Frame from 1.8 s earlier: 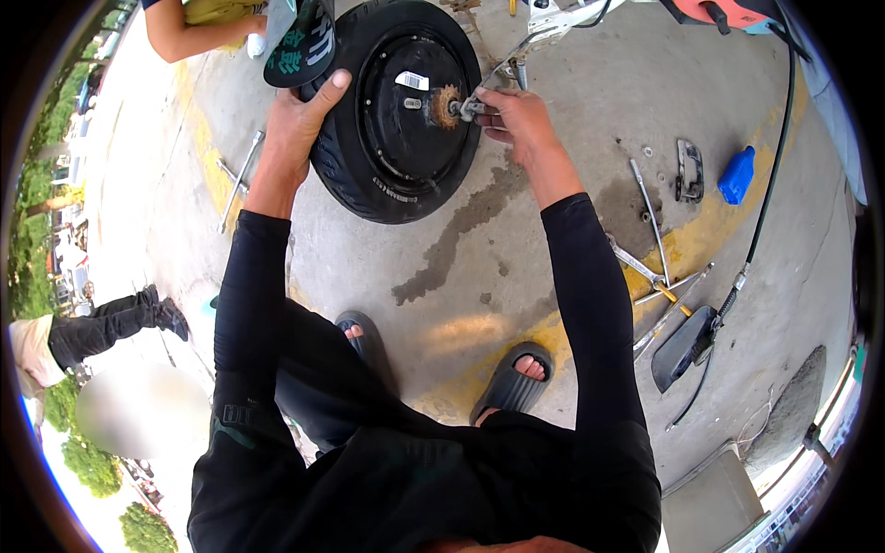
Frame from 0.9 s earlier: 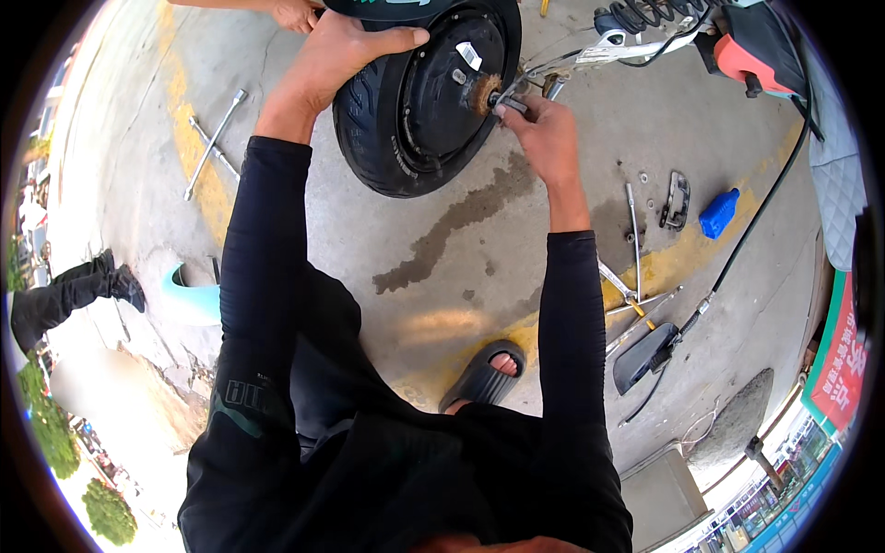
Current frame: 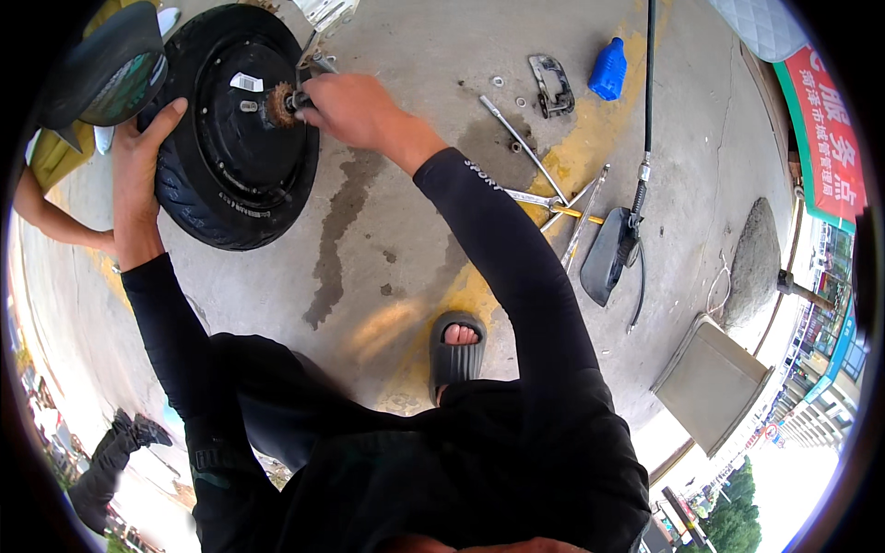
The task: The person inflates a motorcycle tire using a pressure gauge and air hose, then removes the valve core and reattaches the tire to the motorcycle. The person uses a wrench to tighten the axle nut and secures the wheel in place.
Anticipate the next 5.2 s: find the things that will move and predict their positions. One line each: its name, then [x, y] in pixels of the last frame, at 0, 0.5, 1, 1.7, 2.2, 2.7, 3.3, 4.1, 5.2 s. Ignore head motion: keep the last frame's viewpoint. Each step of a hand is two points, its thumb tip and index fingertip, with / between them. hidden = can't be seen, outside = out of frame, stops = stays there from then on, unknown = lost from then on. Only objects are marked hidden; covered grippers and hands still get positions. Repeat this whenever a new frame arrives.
black scooter wheel with hub motor: [235, 124] [224, 129] [220, 137] [221, 144] [225, 140] [246, 157] [230, 144] [210, 134] [228, 94]
small metal axle washer: [498, 82] [481, 77] [461, 73] [324, 96] [324, 93] hidden hidden hidden hidden
left hand: [180, 94]/[164, 79] [181, 110]/[172, 92] [184, 102]/[182, 95] [188, 105]/[178, 94] [192, 101]/[178, 88] [224, 78]/[191, 73] [189, 109]/[181, 109] [126, 142]/[141, 148] [134, 105]/[158, 103]
right hand: [307, 109]/[313, 102] [491, 87]/[498, 75] [464, 69]/[464, 64] [335, 93]/[338, 88] [331, 102]/[337, 78] [364, 82]/[364, 63] [312, 113]/[307, 88] [185, 213]/[203, 157] [178, 199]/[215, 139]

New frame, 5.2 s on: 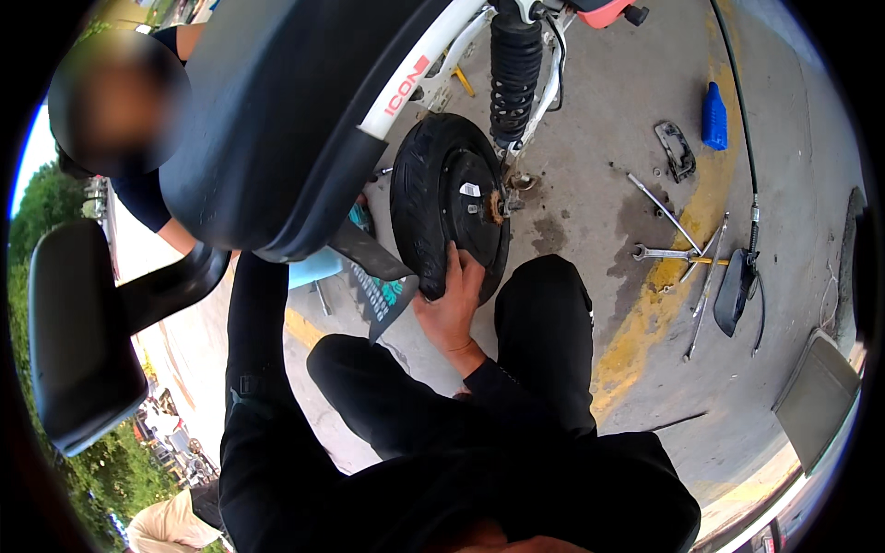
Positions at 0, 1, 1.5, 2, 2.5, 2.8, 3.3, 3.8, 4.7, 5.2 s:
black scooter wheel with hub motor: [449, 205] [435, 198] [444, 181] [445, 126] [442, 138] [440, 144] hidden hidden [483, 136] [490, 137]
left hand: [348, 207]/[361, 199] [374, 207]/[397, 191] [380, 191]/[405, 166] [350, 148]/[393, 119] [376, 156]/[411, 124] [378, 179]/[415, 126] [396, 157]/[418, 113] [431, 140]/[434, 110] [450, 194]/[448, 154] [420, 208]/[428, 151]
right hand: [419, 285]/[453, 243] [489, 254]/[464, 244] [476, 244]/[461, 233] [480, 187]/[461, 176] [482, 185]/[463, 175] [477, 193]/[460, 180] [470, 208]/[448, 192] [464, 204]/[449, 196] [481, 207]/[478, 204] [484, 221]/[482, 218]

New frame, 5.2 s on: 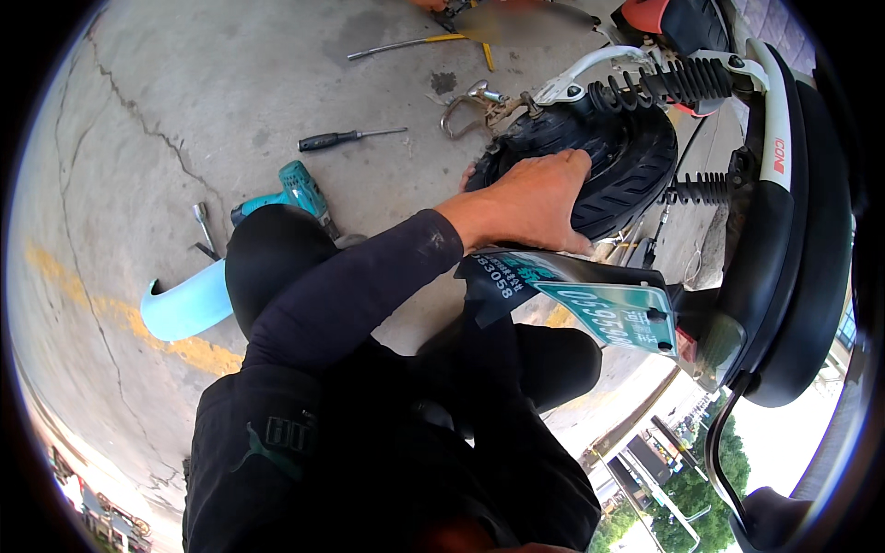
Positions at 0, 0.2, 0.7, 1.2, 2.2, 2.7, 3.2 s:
black scooter wheel with hub motor: [588, 166] [589, 163] [588, 160] [613, 121] [563, 144] [549, 143] [545, 138]
left hand: [581, 248]/[575, 179] [570, 239]/[568, 171] [583, 234]/[569, 166] [576, 169]/[565, 128] [577, 194]/[550, 85] [527, 321]/[501, 303] [564, 156]/[563, 141]
right hand: [505, 218]/[487, 209] [506, 217]/[488, 208] [508, 222]/[490, 216] [504, 208]/[486, 201] [548, 180]/[558, 188] stops

